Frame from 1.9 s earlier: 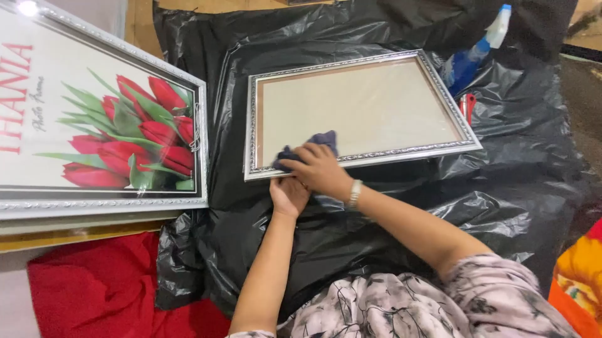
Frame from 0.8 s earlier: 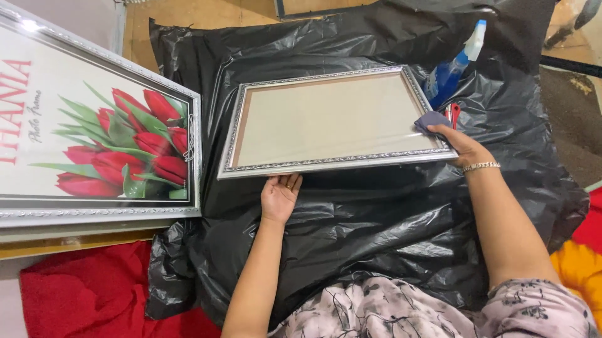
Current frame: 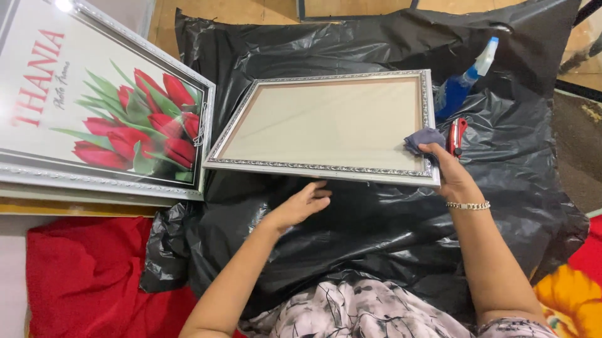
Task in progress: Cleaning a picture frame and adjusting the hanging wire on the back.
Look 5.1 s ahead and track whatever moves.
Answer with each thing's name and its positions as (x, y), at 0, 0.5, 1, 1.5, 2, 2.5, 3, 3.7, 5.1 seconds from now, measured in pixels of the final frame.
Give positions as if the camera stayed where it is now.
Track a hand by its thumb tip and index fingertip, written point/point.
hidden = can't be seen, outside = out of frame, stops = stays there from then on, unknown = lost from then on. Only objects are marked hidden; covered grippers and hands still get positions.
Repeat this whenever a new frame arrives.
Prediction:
silver picture frame with blank cream insert: (329, 122) (323, 140) (340, 128) (353, 114) (342, 105) (338, 105) stops
dark blue-purple cleaning cloth: (424, 142) (425, 193) hidden hidden hidden (361, 202) (375, 149) (309, 150) (330, 148)
left hand: (329, 198)/(324, 184) (314, 175)/(311, 173) (299, 154)/(294, 150) (302, 122)/(302, 121) (284, 148)/(298, 147) (316, 190)/(318, 178) (311, 188)/(317, 175) (312, 191)/(314, 176) (312, 193)/(312, 177)
right hand: (422, 142)/(418, 149) (421, 154)/(421, 168) (438, 156)/(423, 156) (404, 157)/(402, 154) (374, 150)/(370, 148) (358, 153)/(371, 166) (369, 177)/(387, 175) (291, 174)/(290, 163) (318, 176)/(317, 165)

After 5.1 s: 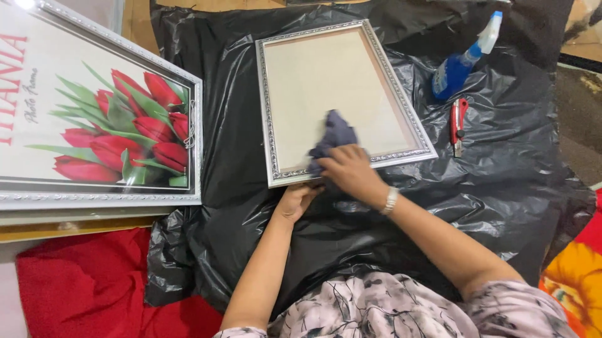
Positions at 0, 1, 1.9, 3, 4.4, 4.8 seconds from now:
silver picture frame with blank cream insert: (331, 96) (321, 97) (291, 119) (348, 117) (347, 111) (346, 111)
dark blue-purple cleaning cloth: (333, 143) (402, 132) (367, 168) (412, 176) (337, 156) (291, 157)
left hand: (316, 190)/(315, 174) (304, 179)/(303, 172) (274, 179)/(268, 179) (242, 119)/(251, 121) (313, 170)/(326, 161) (303, 169)/(323, 160)
right hand: (322, 173)/(320, 161) (400, 111)/(394, 121) (366, 142)/(363, 151) (418, 145)/(412, 153) (336, 163)/(336, 145) (282, 167)/(273, 148)

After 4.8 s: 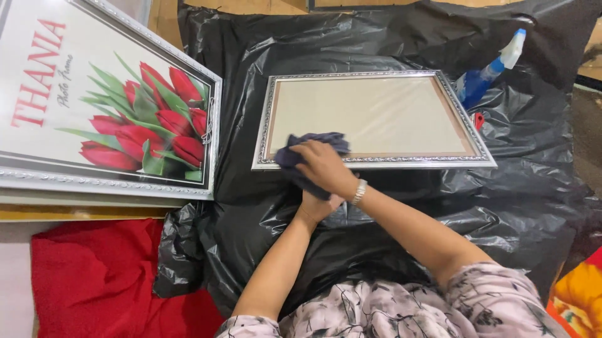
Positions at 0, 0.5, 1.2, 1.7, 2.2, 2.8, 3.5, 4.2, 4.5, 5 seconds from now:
dark blue-purple cleaning cloth: (309, 158) (295, 158) (453, 156) (318, 149) (322, 153) (458, 156) (291, 153) (463, 153) (479, 144) (472, 140)
left hand: (318, 171)/(338, 163) (319, 169)/(339, 167) (309, 167)/(341, 167) (313, 171)/(338, 171) (324, 180)/(345, 175) (317, 169)/(343, 171) (315, 169)/(335, 171) (317, 169)/(340, 172) (316, 170)/(339, 172) (330, 183)/(331, 179)
right hand: (298, 166)/(292, 147) (294, 168)/(283, 156) (441, 164)/(438, 150) (301, 166)/(295, 153) (319, 168)/(310, 160) (458, 163)/(448, 155) (277, 178)/(263, 166) (463, 162)/(457, 153) (495, 128)/(477, 135) (477, 130)/(467, 138)

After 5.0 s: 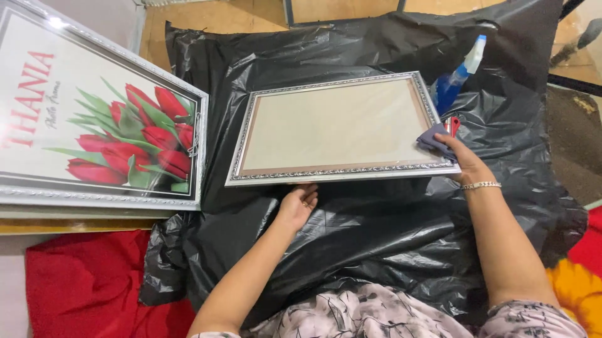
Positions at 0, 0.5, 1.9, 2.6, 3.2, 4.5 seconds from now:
silver picture frame with blank cream insert: (339, 126) (332, 127) (352, 106) (339, 92) (331, 97) (332, 97)
dark blue-purple cleaning cloth: (435, 140) (427, 146) hidden hidden (370, 188) (309, 148)
left hand: (307, 188)/(307, 183) (321, 163)/(327, 166) (279, 104)/(294, 115) (326, 177)/(325, 157) (306, 174)/(306, 163) (287, 174)/(299, 169)
right hand: (438, 130)/(431, 139) (433, 135)/(424, 146) (407, 157)/(402, 151) (364, 139)/(362, 134) (362, 182)/(370, 186) (307, 172)/(300, 161)

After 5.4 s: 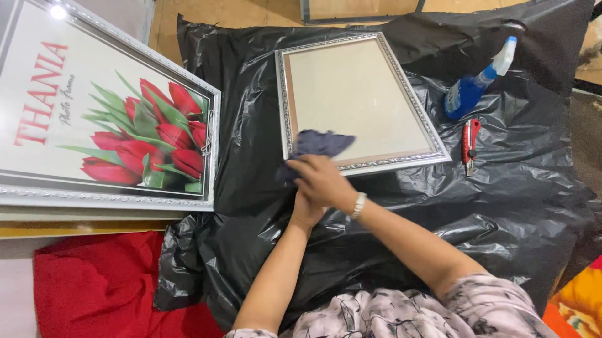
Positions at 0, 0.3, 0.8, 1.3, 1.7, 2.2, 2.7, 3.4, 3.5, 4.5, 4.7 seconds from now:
silver picture frame with blank cream insert: (348, 98) (352, 94) (347, 104) (338, 104) (327, 105) (307, 123) (333, 162) (370, 126) (370, 125) (359, 127) (356, 129)
dark blue-purple cleaning cloth: (313, 152) (313, 152) (444, 161) (415, 171) (398, 181) (406, 192) (410, 189) (415, 186) (413, 184) (422, 199) (420, 167)
left hand: (300, 175)/(311, 172) (299, 175)/(311, 172) (297, 174)/(309, 172) (316, 184)/(308, 173) (316, 152)/(316, 148) (288, 173)/(283, 172) (264, 205)/(260, 197) (298, 144)/(310, 146) (302, 151)/(312, 153) (336, 187)/(336, 167) (331, 183)/(334, 176)
right hand: (298, 179)/(289, 160) (305, 179)/(300, 167) (463, 147)/(466, 141) (414, 144)/(408, 153) (395, 149)/(388, 160) (403, 165)/(404, 168) (445, 143)/(417, 149) (431, 159)/(421, 160) (428, 157)/(419, 158) (410, 185)/(415, 190) (449, 157)/(427, 157)

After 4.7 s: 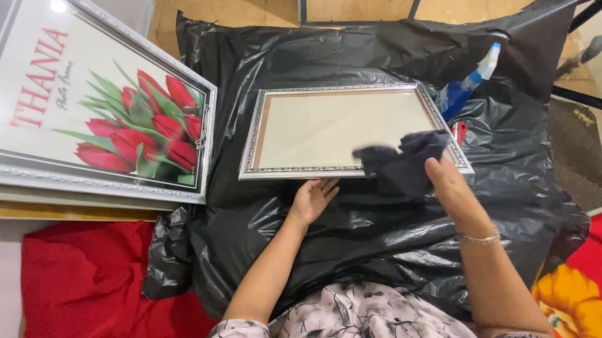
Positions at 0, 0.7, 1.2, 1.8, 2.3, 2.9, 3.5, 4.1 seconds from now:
dark blue-purple cleaning cloth: (404, 164) (266, 152) (357, 158) (386, 159) (272, 160) (396, 160) (348, 157) (290, 155)
left hand: (320, 180)/(324, 173) (300, 175)/(316, 174) stops
right hand: (431, 155)/(412, 155) (248, 180)/(240, 163) (362, 177)/(354, 167) (379, 175)/(378, 164) (255, 181)/(251, 169) (397, 177)/(393, 165) (341, 175)/(338, 164) (287, 180)/(282, 169)

